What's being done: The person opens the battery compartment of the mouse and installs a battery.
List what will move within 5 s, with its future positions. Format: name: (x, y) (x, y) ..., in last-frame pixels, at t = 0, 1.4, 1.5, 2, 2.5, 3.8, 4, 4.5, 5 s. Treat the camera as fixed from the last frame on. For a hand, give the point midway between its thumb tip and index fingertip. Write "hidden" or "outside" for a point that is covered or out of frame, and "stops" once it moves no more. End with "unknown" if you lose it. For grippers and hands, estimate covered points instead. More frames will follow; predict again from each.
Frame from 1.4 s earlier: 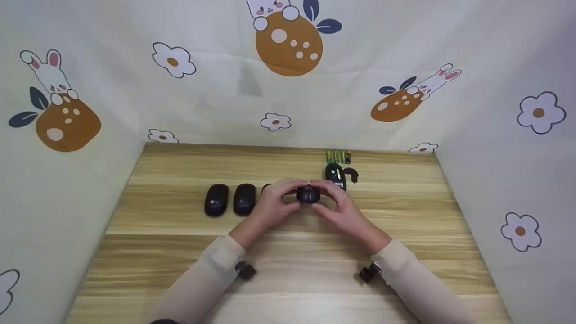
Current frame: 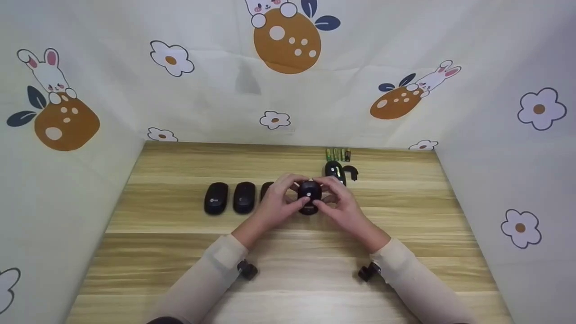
black wireless mouse: (309, 197) (312, 204) (312, 205) (312, 209) stops
black mouse battery cover: (310, 187) (313, 189) (314, 187) (321, 184) (337, 176) (369, 169) stops
left hand: (306, 192) (308, 197) (308, 197) (310, 202) (311, 203) unknown
right hand: (310, 194) (311, 194) (312, 191) (318, 186) (334, 177) (365, 169) stops

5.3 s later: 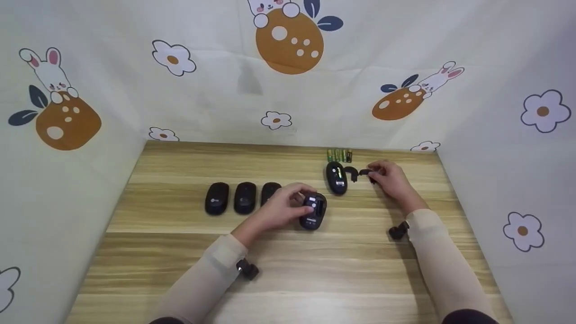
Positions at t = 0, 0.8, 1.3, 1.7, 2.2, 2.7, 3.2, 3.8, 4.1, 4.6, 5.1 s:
black and gold battery: (349, 156) (349, 156) (349, 156) (350, 155) (358, 151) (358, 152) (349, 161) (341, 167) (336, 174) (329, 185) (323, 194)
right hand: (366, 172) (355, 158) (346, 158) (345, 158) (351, 156) (353, 154) (347, 161) (338, 169) (334, 173) (329, 181) (321, 192)

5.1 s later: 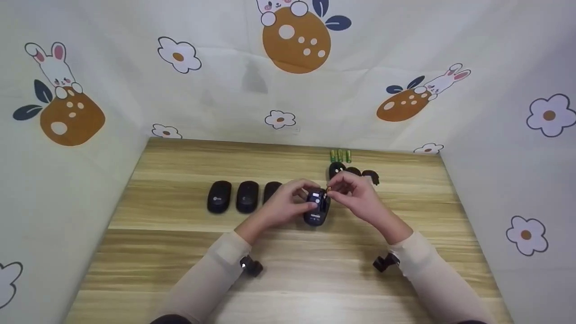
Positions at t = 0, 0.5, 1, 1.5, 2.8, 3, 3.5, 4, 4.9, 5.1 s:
black wireless mouse: (317, 207) (318, 205) (319, 203) (320, 202) (322, 201) (322, 201) (321, 198) (320, 196) (322, 183) (320, 181)
black and gold battery: (327, 194) (325, 199) (326, 197) (326, 197) (327, 195) (327, 195) (327, 190) (326, 188) (326, 175) (325, 173)
left hand: (314, 200) (316, 197) (317, 196) (318, 196) (319, 194) (320, 194) (317, 189) (316, 185) stops

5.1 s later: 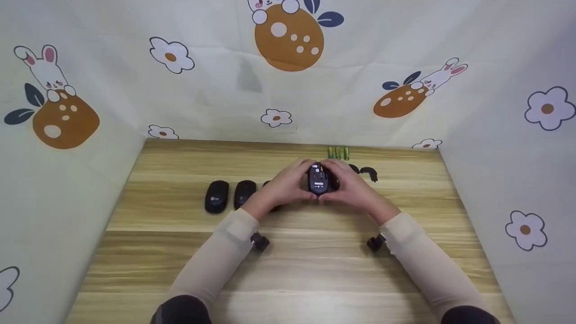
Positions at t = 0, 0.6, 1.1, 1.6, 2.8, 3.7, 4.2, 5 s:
black wireless mouse: (269, 190) (269, 190) (269, 190) (269, 190) (269, 190) (269, 190) (266, 200) (268, 202)
left hand: (313, 182) (313, 182) (313, 183) (314, 183) (298, 175) (269, 191) (268, 199) (270, 200)
right hand: (315, 183) (314, 181) (313, 183) (314, 183) (307, 183) (275, 196) (271, 198) (271, 201)

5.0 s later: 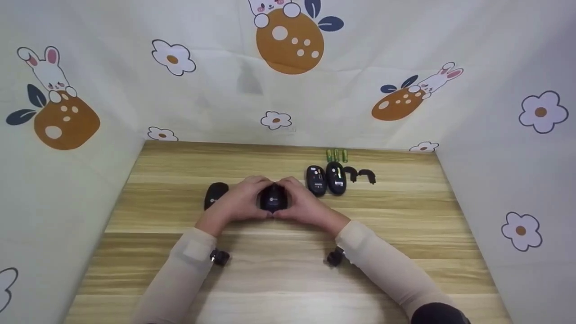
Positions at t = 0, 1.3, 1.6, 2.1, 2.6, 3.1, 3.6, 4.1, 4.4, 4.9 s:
black wireless mouse: (274, 198) (293, 197) (296, 195) (301, 194) (302, 195) (303, 194) (303, 198) (305, 201) stops
left hand: (270, 201) (289, 198) (291, 197) (296, 196) (298, 197) stops
right hand: (270, 202) (291, 200) (295, 200) (299, 198) (301, 199) (301, 197) (303, 196) (303, 195) (304, 195) (302, 201)

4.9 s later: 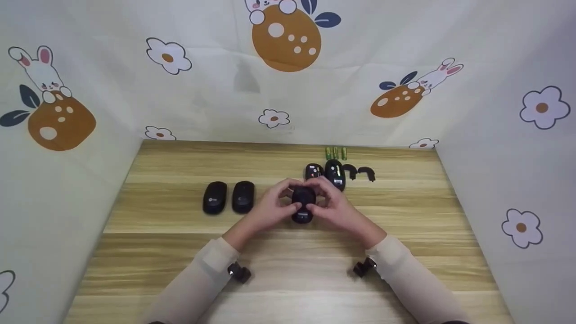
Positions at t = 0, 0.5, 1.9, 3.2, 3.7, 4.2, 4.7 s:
black mouse battery cover: (304, 193) (305, 194) (323, 179) (378, 164) (387, 166) (387, 169) (385, 170)
right hand: (301, 199) (301, 199) (320, 182) (376, 167) (383, 167) (384, 171) (383, 171)

